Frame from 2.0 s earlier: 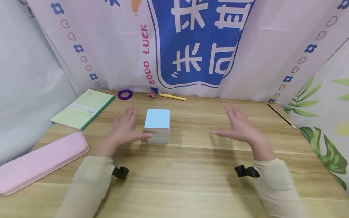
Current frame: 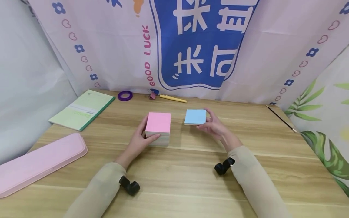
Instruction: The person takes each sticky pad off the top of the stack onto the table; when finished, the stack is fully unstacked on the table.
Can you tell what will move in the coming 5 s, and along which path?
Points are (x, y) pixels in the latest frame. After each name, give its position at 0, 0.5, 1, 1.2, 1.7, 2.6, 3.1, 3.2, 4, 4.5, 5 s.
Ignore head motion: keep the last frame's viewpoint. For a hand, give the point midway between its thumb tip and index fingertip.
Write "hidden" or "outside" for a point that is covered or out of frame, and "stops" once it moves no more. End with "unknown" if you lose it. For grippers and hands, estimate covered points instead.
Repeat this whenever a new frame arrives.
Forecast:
blue sticky pad: (195, 117) (176, 110) (172, 110) stops
pink sticky pad: (159, 122) (159, 122) (159, 122) (159, 122) (159, 122) (170, 121) (192, 113) (197, 111) (194, 109) stops
right hand: (197, 116) (178, 110) (175, 109) (178, 110) (168, 119) (173, 120) (196, 113) (200, 111) (197, 109) (195, 108) (163, 120)

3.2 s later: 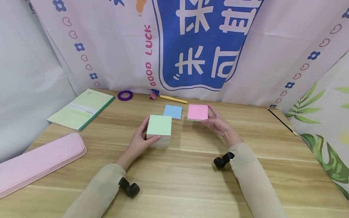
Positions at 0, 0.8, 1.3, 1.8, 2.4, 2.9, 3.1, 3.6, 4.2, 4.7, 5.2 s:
green sticky pad: (159, 125) (159, 125) (159, 125) (159, 125) (161, 124) (187, 121) (202, 118) (223, 110) (219, 113) stops
right hand: (201, 112) (198, 110) (196, 109) (164, 120) (165, 124) (190, 119) (205, 118) (225, 111) (222, 112) (224, 105) (178, 117)

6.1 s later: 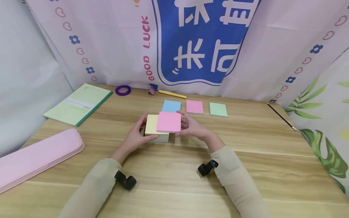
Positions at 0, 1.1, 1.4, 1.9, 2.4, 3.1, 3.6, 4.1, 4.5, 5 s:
pink sticky pad: (169, 122) (244, 108) (245, 111) stops
yellow sticky pad: (153, 124) (153, 124) (153, 124) (153, 124) (153, 124) (157, 125) (160, 125) (182, 117) (229, 106) (265, 110)
right hand: (171, 122) (244, 111) (244, 113) (242, 116) (198, 112) (161, 124) (163, 125) (185, 117) (228, 109) (263, 114)

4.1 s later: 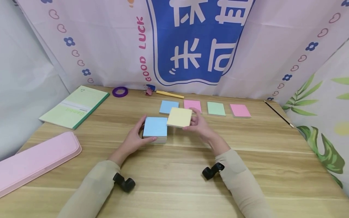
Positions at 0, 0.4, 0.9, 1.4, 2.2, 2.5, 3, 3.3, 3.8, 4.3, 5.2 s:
yellow sticky pad: (179, 117) (226, 105) (262, 109) (261, 111) stops
blue sticky pad: (155, 127) (155, 127) (155, 127) (155, 127) (155, 127) (155, 127) (155, 127) (156, 127) (167, 126) (209, 121) (282, 135)
right hand: (183, 118) (226, 109) (260, 112) (261, 115) (235, 111) (203, 113) (162, 125) (159, 126) (171, 125) (214, 121) (287, 136)

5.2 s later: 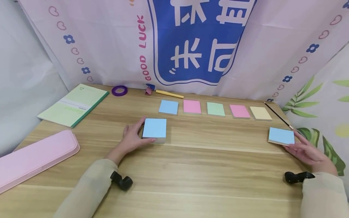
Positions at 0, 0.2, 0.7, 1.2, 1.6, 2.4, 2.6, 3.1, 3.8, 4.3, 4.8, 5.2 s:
blue sticky pad: (154, 128) (154, 128) (154, 128) (154, 128) (154, 128) (155, 128) (159, 128) (178, 127) (239, 125) (248, 131) stops
right hand: (286, 138) (286, 136) (287, 127) (223, 119) (177, 122) (158, 127) (162, 127) (182, 125) (243, 125) (254, 130) (246, 119) (213, 112)

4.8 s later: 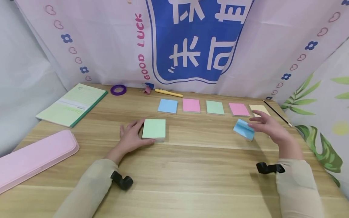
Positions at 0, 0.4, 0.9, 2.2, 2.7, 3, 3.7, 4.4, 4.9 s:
green sticky pad: (154, 128) (154, 128) (154, 128) (173, 127) (204, 124) (213, 125) stops
right hand: (245, 117) (212, 110) (169, 120) (176, 126) (207, 123) (217, 124) (206, 117) (163, 124) (157, 129)

